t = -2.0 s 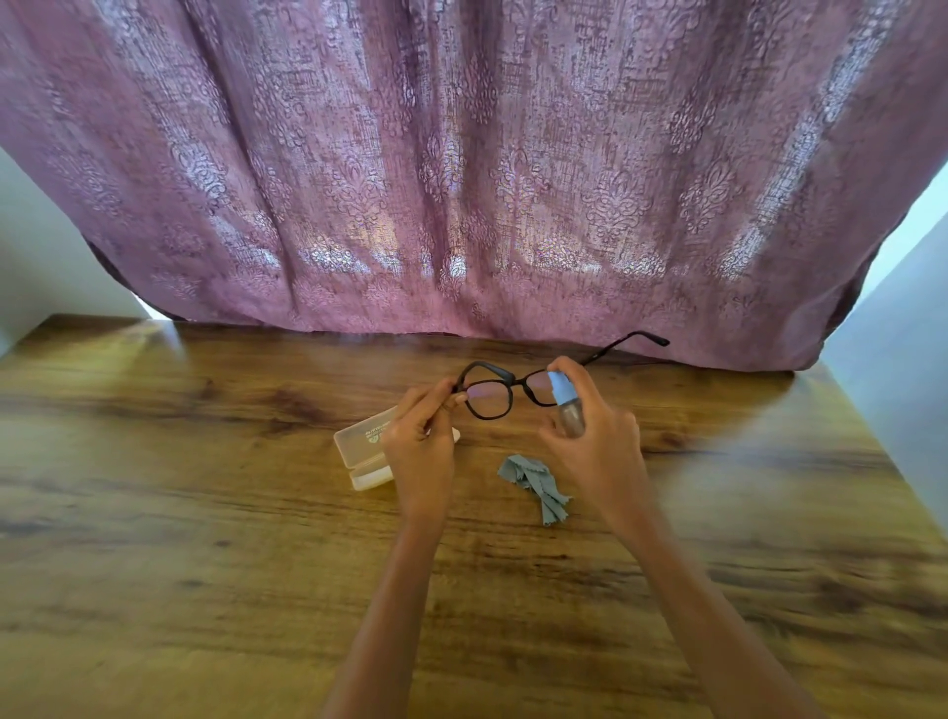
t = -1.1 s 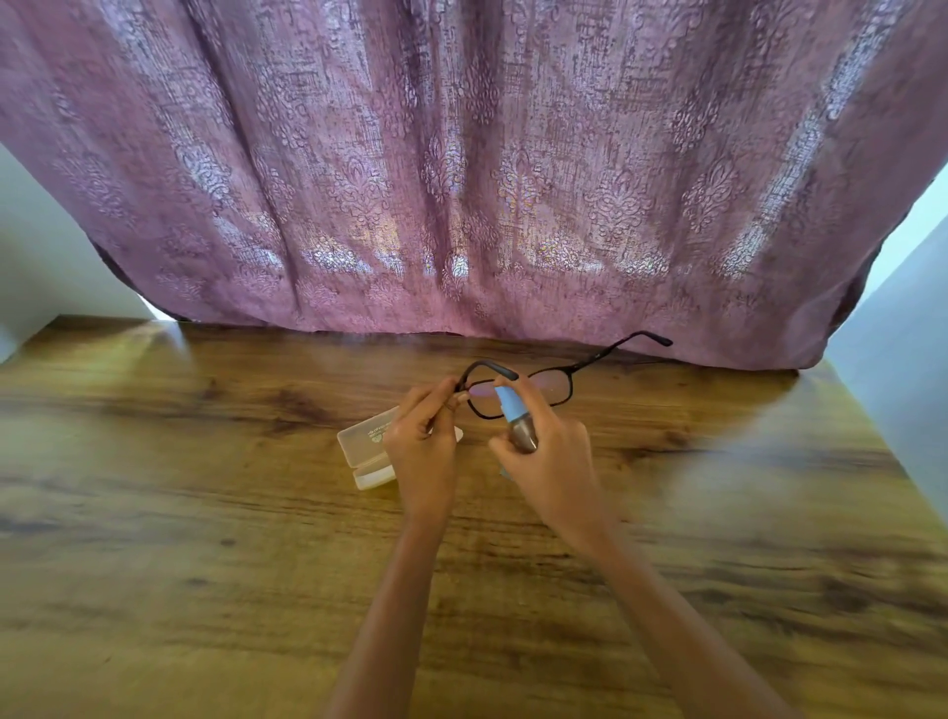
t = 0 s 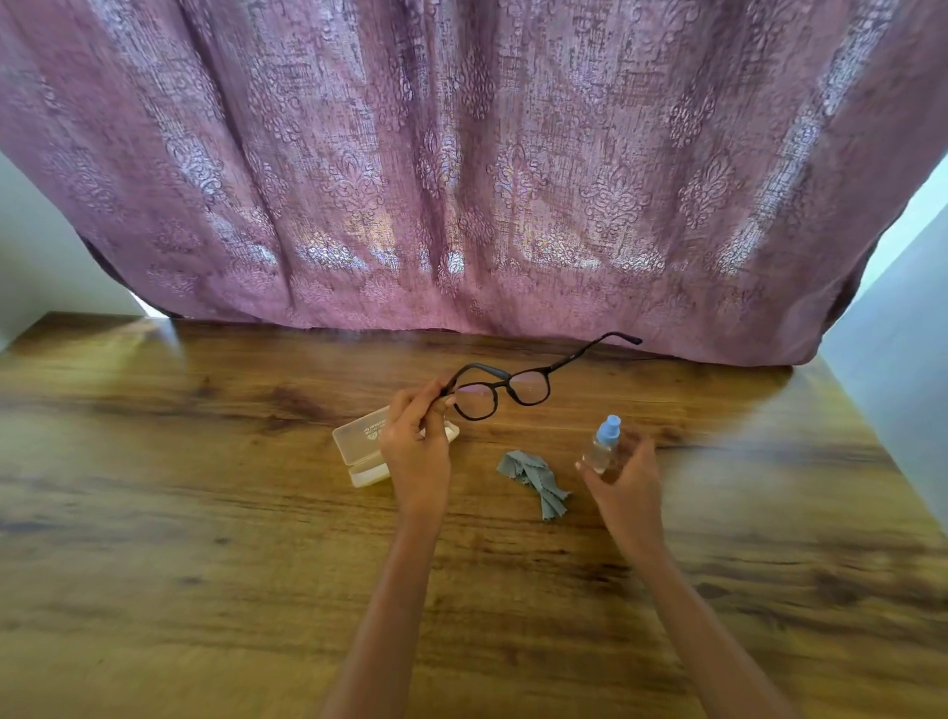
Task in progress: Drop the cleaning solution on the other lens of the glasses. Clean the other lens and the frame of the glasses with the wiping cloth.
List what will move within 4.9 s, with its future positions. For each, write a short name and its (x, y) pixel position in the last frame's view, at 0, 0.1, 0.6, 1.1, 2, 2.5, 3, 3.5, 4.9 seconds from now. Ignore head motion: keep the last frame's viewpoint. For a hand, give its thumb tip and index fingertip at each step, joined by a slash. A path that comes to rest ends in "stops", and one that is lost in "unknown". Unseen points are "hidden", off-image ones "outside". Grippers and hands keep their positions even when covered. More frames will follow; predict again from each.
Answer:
black-framed glasses: (501, 384) (501, 384) (504, 386) (522, 381) (520, 372) (519, 374) (518, 374) stops
gray-green wiping cloth: (538, 480) (538, 480) (542, 468) (517, 425) (499, 413) (506, 406) (492, 409) stops
left hand: (437, 399)/(443, 377) (439, 400)/(443, 378) (441, 401)/(446, 381) (458, 406)/(475, 389) (459, 400)/(467, 395) (456, 404)/(467, 396) (454, 404)/(463, 400) (451, 409)/(466, 396) (444, 410)/(462, 390)
right hand: (576, 462)/(618, 435) (577, 470)/(612, 463) (529, 464)/(546, 465) (525, 398)/(530, 396) (508, 420)/(499, 396) (514, 411)/(509, 386) (501, 412)/(490, 393) (494, 415)/(486, 394) (490, 423)/(484, 395)

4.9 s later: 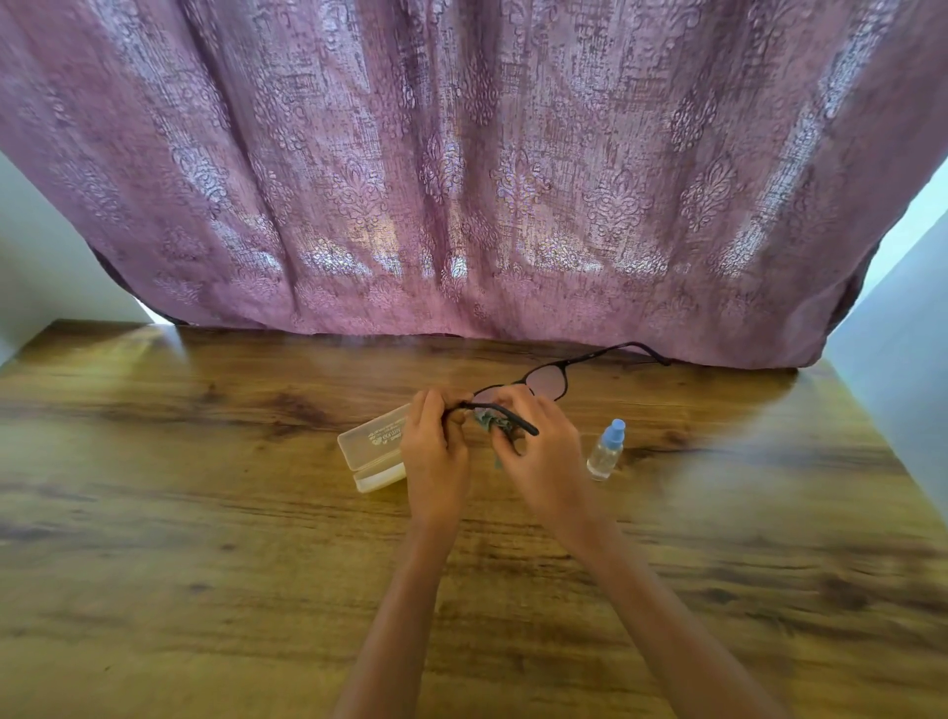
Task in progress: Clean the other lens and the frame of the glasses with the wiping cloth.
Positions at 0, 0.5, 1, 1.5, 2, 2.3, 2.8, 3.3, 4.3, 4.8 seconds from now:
black-framed glasses: (515, 383) (518, 385) (517, 383) (507, 379) (518, 381) (520, 382) (515, 385) (502, 387) (492, 436) (490, 439)
gray-green wiping cloth: (496, 421) (498, 427) (496, 426) (505, 434) (512, 415) (501, 431) (494, 433) (552, 412) (533, 437) (516, 421)
left hand: (448, 416)/(466, 396) (448, 418)/(467, 401) (448, 414)/(467, 398) (439, 409)/(456, 395) (447, 415)/(467, 399) (449, 414)/(471, 396) (442, 418)/(466, 398) (430, 418)/(449, 401) (495, 433)/(504, 454) (496, 431)/(505, 453)
right hand: (494, 428)/(488, 400) (488, 424)/(483, 407) (488, 420)/(481, 407) (498, 427)/(491, 407) (505, 415)/(497, 393) (491, 410)/(482, 397) (490, 424)/(484, 411) (556, 392)/(560, 375) (533, 424)/(527, 410) (526, 427)/(516, 409)

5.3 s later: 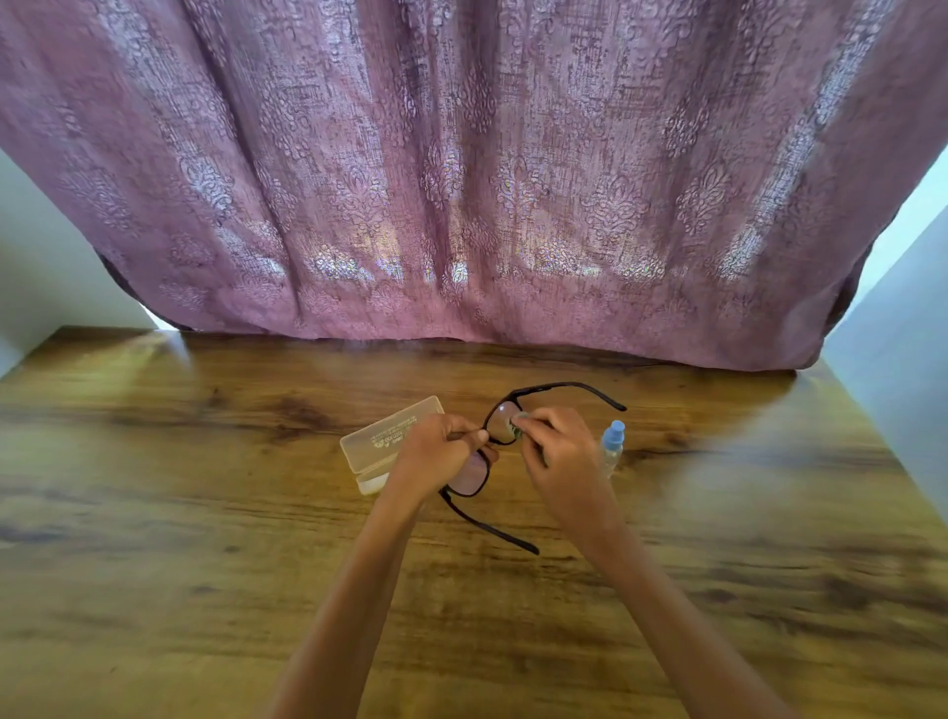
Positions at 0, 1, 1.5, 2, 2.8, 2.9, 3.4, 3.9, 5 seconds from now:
gray-green wiping cloth: (520, 427) (512, 433) (501, 427) (502, 434) (511, 411) (512, 412) (513, 403) stops
left hand: (486, 432)/(498, 454) (485, 428)/(498, 446) (488, 428)/(504, 443) (484, 430)/(501, 446) (486, 418)/(504, 437) (486, 418)/(503, 436) (490, 426)/(505, 443) (491, 423)/(501, 433) (490, 429)/(504, 444)
right hand: (528, 438)/(519, 420) (520, 441)/(506, 427) (513, 433)/(500, 417) (513, 441)/(501, 427) (530, 425)/(515, 409) (532, 425)/(518, 407) (531, 418)/(521, 397) stops

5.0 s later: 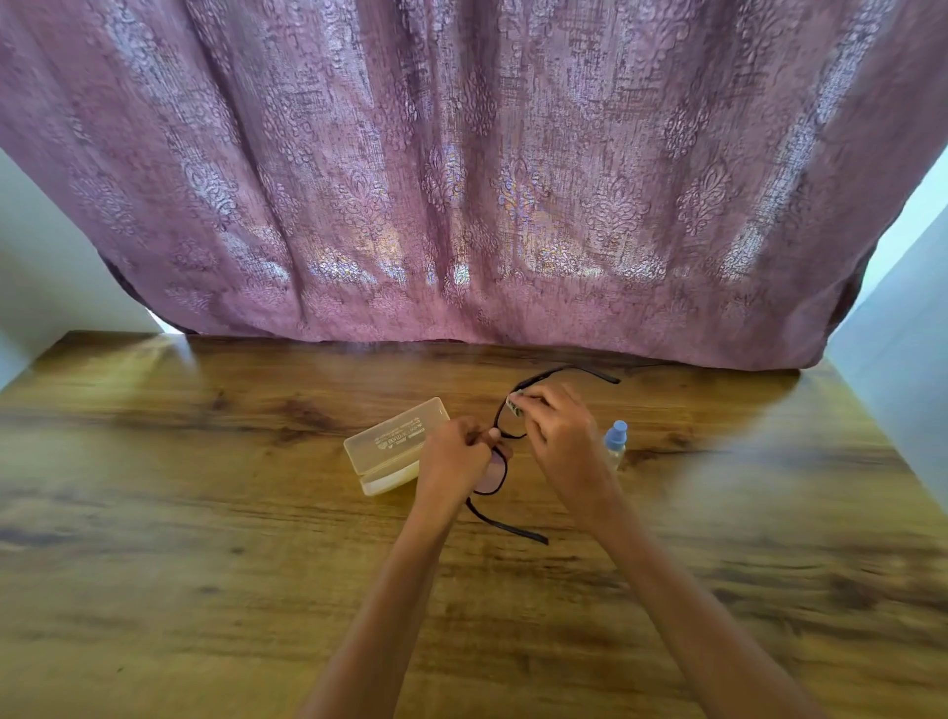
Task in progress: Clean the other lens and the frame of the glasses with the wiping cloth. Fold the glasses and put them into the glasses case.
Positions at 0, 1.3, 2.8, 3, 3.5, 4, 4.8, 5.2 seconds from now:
black-framed glasses: (495, 434) (466, 430) (464, 430) (471, 426) (453, 419) (489, 387) (480, 378) (444, 371)
gray-green wiping cloth: (514, 405) (505, 487) (519, 405) (550, 386) (497, 441) (548, 390) (499, 429) (492, 451)
left hand: (493, 430)/(507, 445) (469, 422)/(478, 432) (478, 423)/(484, 402) (470, 428)/(477, 417) (457, 380)/(460, 384) (453, 431)/(469, 435) (481, 384)/(481, 380) (444, 358)/(441, 357)
right hand: (531, 415)/(517, 397) (482, 468)/(479, 454) (539, 406)/(516, 389) (571, 398)/(546, 378) (482, 425)/(481, 400) (538, 363)/(530, 365) (477, 406)/(493, 402) (471, 462)/(489, 451)

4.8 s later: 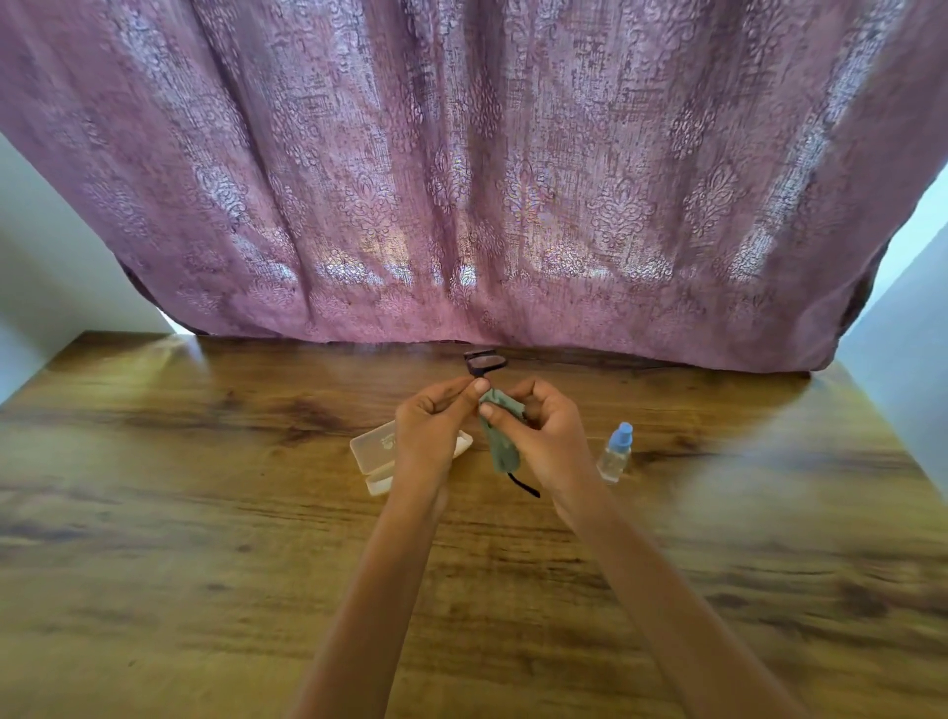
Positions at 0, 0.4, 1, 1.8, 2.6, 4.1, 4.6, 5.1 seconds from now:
black-framed glasses: (484, 379) (448, 371) (480, 337) (526, 430) (502, 451) (467, 465) (468, 440) (433, 467)
gray-green wiping cloth: (502, 430) (496, 451) (540, 492) stops
translucent white glasses case: (382, 452) (382, 452) (382, 452) (382, 452) (382, 452) (382, 452) (413, 446) (429, 463)
left hand: (485, 385)/(485, 381) (449, 359)/(446, 358) (437, 398)/(448, 383) (445, 448)/(474, 436) (446, 430)/(440, 412) (403, 458)/(408, 460) (368, 447)/(366, 445) (382, 448)/(382, 447)
right hand: (481, 407)/(497, 403) (475, 462)/(493, 451) (539, 486)/(535, 471) (562, 389)/(559, 387) (556, 424)/(548, 410) (525, 446)/(515, 438) (529, 430)/(522, 424) (492, 454)/(490, 448)

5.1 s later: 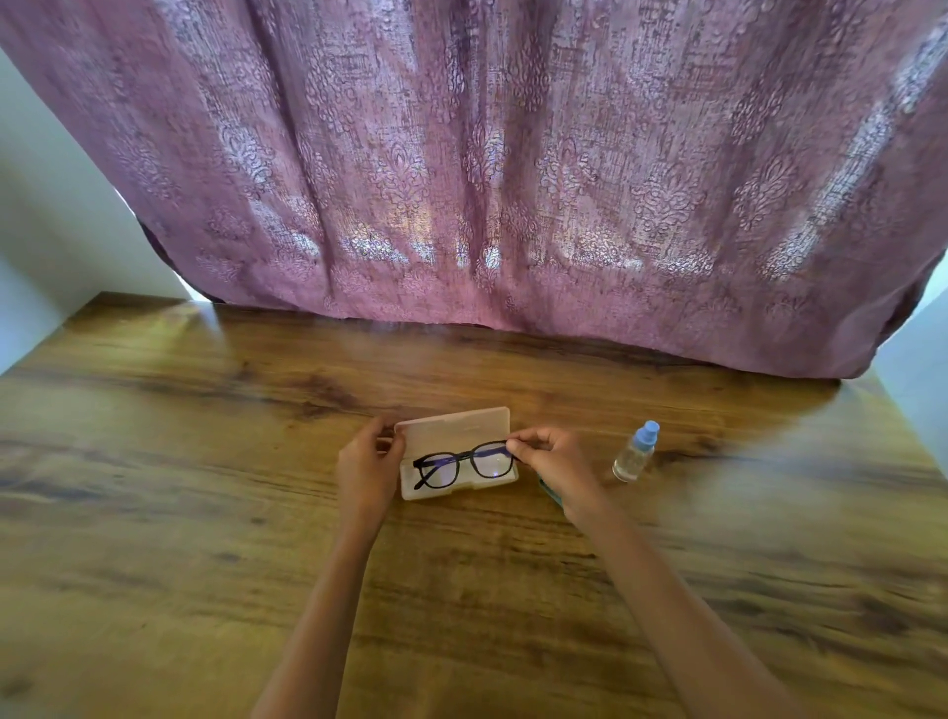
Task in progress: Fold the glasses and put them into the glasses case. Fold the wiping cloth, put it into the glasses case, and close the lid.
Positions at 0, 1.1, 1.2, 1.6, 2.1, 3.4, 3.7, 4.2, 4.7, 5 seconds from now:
gray-green wiping cloth: (552, 495) (552, 495) (552, 495) (555, 484) (565, 446) (545, 458) (543, 450) (540, 443) stops
left hand: (398, 429)/(398, 428) (400, 430)/(395, 421) (402, 431)/(395, 418) (397, 421)/(385, 406) (550, 447)/(547, 418) (530, 439)/(537, 438) (531, 445)/(506, 416) (517, 438)/(522, 423) (521, 424)/(519, 424) (522, 445)/(525, 417)
right hand: (509, 442)/(507, 436) (556, 452)/(547, 442) (568, 465)/(556, 451) (551, 470)/(556, 466) (559, 427)/(557, 429) (553, 431)/(553, 424) (560, 446)/(563, 410) (563, 430)/(558, 424) (556, 422)/(552, 408) (557, 439)/(553, 407)

